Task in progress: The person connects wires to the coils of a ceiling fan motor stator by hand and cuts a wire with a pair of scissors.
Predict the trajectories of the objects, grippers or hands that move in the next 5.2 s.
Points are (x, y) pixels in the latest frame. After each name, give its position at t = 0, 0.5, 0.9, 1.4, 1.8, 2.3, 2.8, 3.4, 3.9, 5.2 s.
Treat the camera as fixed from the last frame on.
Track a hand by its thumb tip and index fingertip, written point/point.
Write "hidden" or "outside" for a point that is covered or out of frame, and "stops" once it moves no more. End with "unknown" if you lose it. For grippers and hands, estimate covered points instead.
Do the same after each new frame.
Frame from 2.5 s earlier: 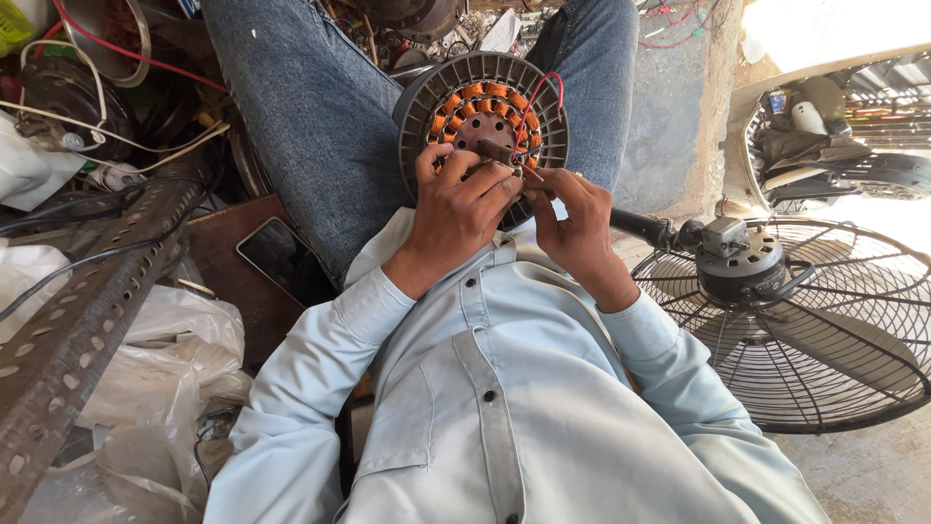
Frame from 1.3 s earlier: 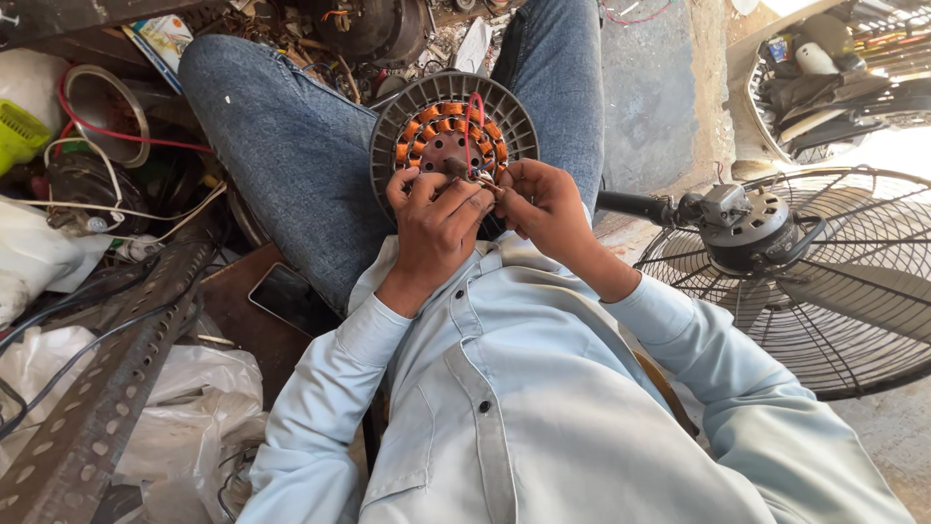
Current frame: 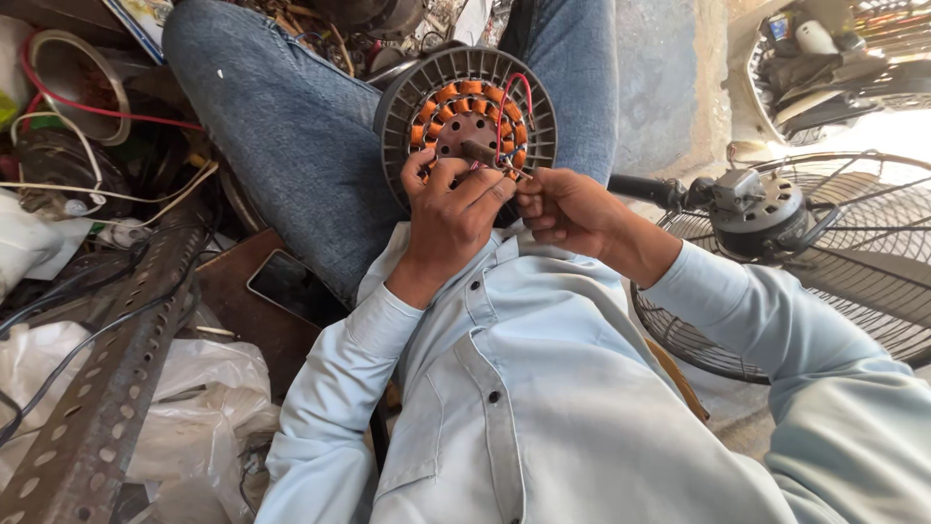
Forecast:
ceiling fan stator with copper coils: (468, 137) (467, 138) (470, 140) (469, 137) (467, 140) (469, 140) (467, 140) (478, 141) (488, 145) (495, 146)
thin red wire: (509, 87) (509, 88) (507, 91) (501, 91) (497, 93) (495, 95) (491, 95) (480, 105) (478, 109) (466, 101)
right hand: (530, 189)/(530, 196) (528, 210)/(526, 198) (520, 191)/(526, 197) (529, 201)/(528, 205) (526, 196)/(531, 203) (527, 194)/(520, 203) (522, 191)/(529, 208) (521, 200)/(518, 194) (523, 192)/(523, 195) (524, 209)/(529, 179)

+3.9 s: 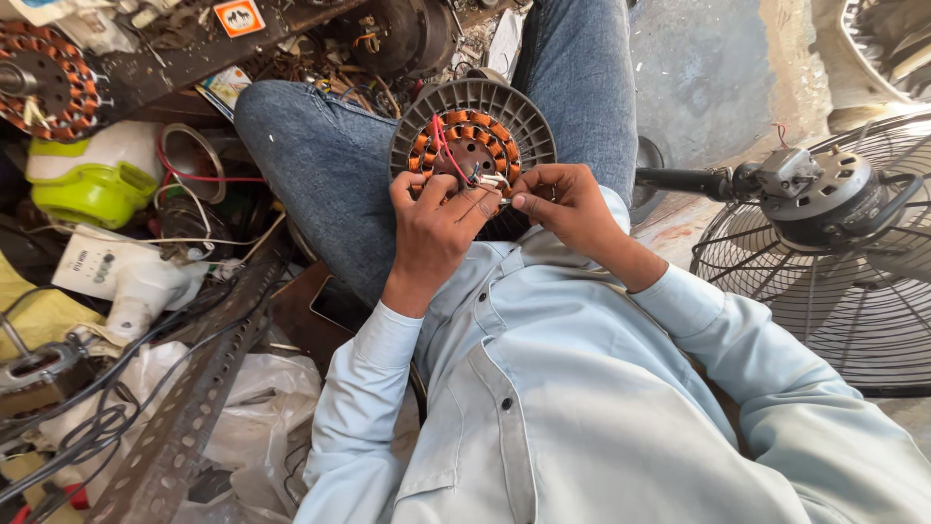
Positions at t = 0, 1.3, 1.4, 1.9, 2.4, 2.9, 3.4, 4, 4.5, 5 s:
thin red wire: (439, 134) (429, 128) (433, 124) (444, 122) (437, 125) (433, 126) (435, 122) (428, 121) (433, 121) (429, 113)
left hand: (489, 205)/(494, 189) (482, 207)/(478, 194) (468, 202)/(472, 190) (468, 192)/(476, 178) (458, 188)/(466, 185) (461, 188)/(461, 184) (471, 211)/(485, 201) (459, 198)/(475, 191) (462, 196)/(469, 186) (452, 182)/(453, 175)
right hand: (513, 199)/(515, 202) (507, 217)/(505, 189) (501, 224)/(499, 198) (483, 200)/(489, 187) (474, 213)/(488, 203) (478, 214)/(477, 194) (488, 209)/(486, 192) (493, 208)/(489, 195) (482, 209)/(487, 186) (471, 205)/(480, 194)

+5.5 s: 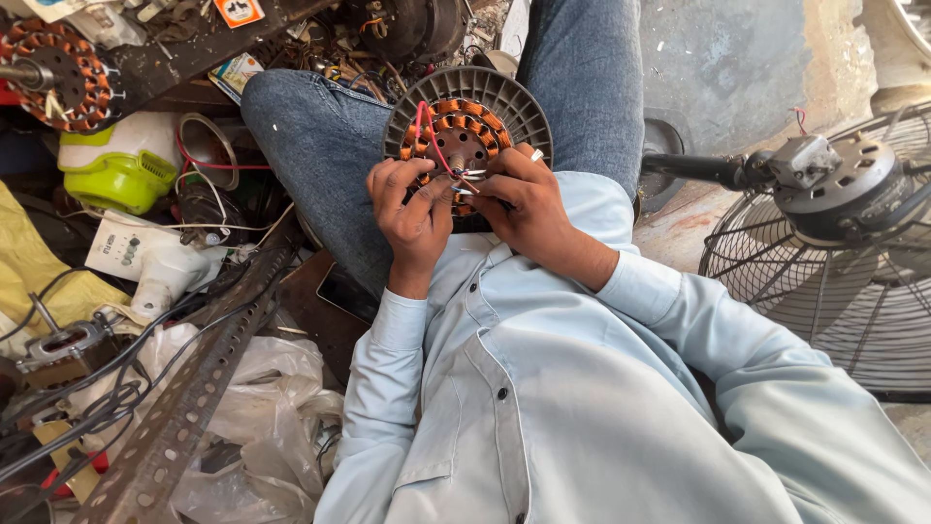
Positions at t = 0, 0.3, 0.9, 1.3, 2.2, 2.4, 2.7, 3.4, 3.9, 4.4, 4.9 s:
ceiling fan stator with copper coils: (455, 153) (454, 172) (434, 186) (437, 194) (442, 193) (444, 191) (440, 195) (441, 197) (444, 194) (446, 186) (447, 185)
thin red wire: (426, 114) (437, 144) (426, 162) (423, 202) (352, 153) (353, 142) (343, 187) (364, 201) (354, 217) (367, 212) (321, 178)
left hand: (457, 179)/(452, 173) (429, 222)/(426, 208) (445, 221)/(434, 207) (430, 218)/(431, 213) (446, 206)/(441, 190) (450, 204)/(447, 190) (430, 203)/(434, 196) (450, 214)/(458, 199) (442, 219)/(440, 217) (459, 233)/(469, 205) (437, 211)/(429, 196)
right hand: (472, 203)/(475, 190) (502, 188)/(503, 170) (479, 215)/(480, 200) (477, 209)/(480, 195) (480, 220)/(473, 202) (480, 218)/(475, 201) (480, 220)/(476, 207) (480, 221)/(478, 209) (474, 206)/(483, 198) (498, 198)/(495, 184) (481, 200)/(485, 187)

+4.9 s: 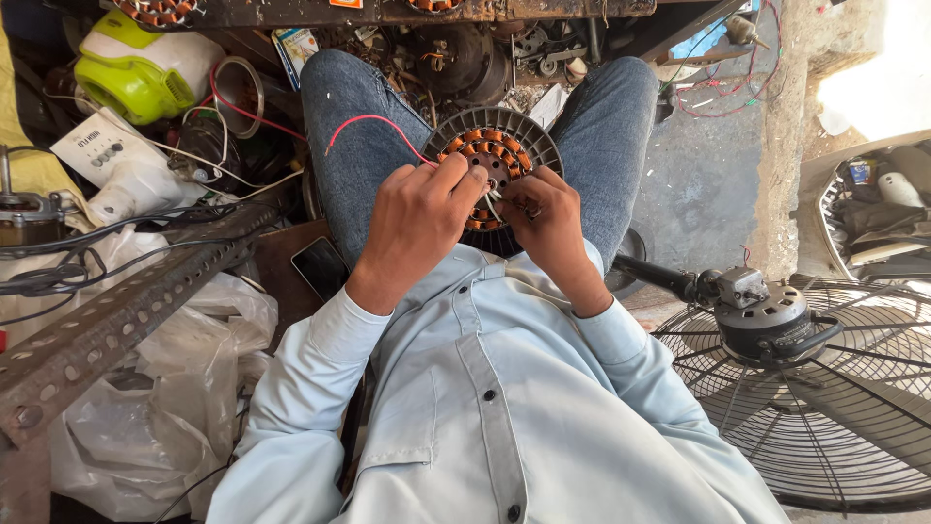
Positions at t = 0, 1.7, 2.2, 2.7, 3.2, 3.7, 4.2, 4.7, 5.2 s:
orange-handled scissors: outside outside outside (575, 229) (468, 254) (476, 250) (472, 247) (474, 249) (480, 247)
thin red wire: (384, 121) (438, 194) (429, 197) (453, 211) (452, 212) (371, 211) (350, 191) (447, 211) (452, 211)
left hand: (478, 189)/(476, 173) (427, 193)/(423, 198) (416, 194)/(415, 201) (445, 208)/(443, 210) (444, 211)/(450, 214) (445, 210)/(446, 205) (264, 236)/(251, 223) (446, 219)/(446, 210) (449, 218)/(453, 217)
right hand: (498, 209)/(507, 197) (577, 130)/(585, 119) outside (571, 251)/(563, 207) (465, 293)/(461, 267) (475, 291)/(475, 275) (477, 285)/(473, 271) (477, 288)/(474, 270) (492, 283)/(488, 282)

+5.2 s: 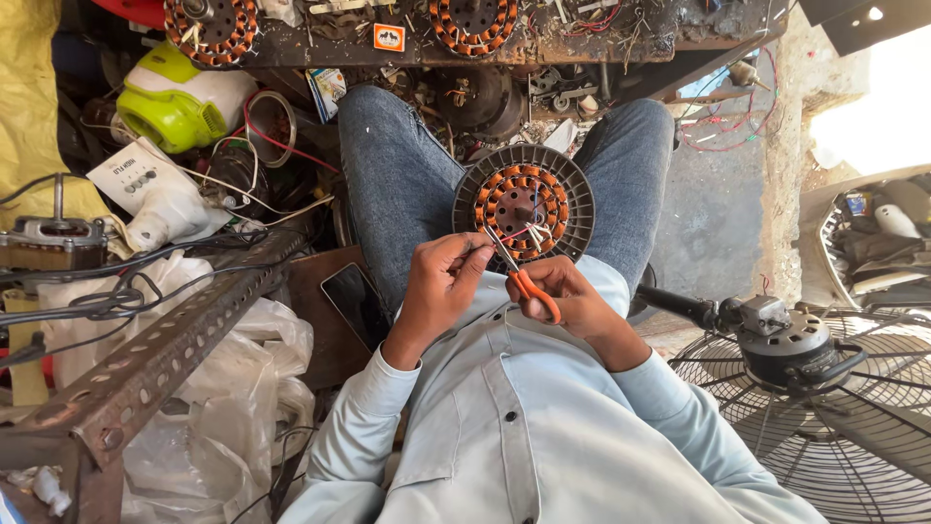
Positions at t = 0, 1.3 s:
orange-handled scissors: (519, 277) (572, 223)
thin red wire: (492, 242) (463, 66)
left hand: (489, 248)/(491, 247) (431, 37)/(431, 32)
right hand: (531, 312)/(524, 308) (556, 110)/(554, 96)

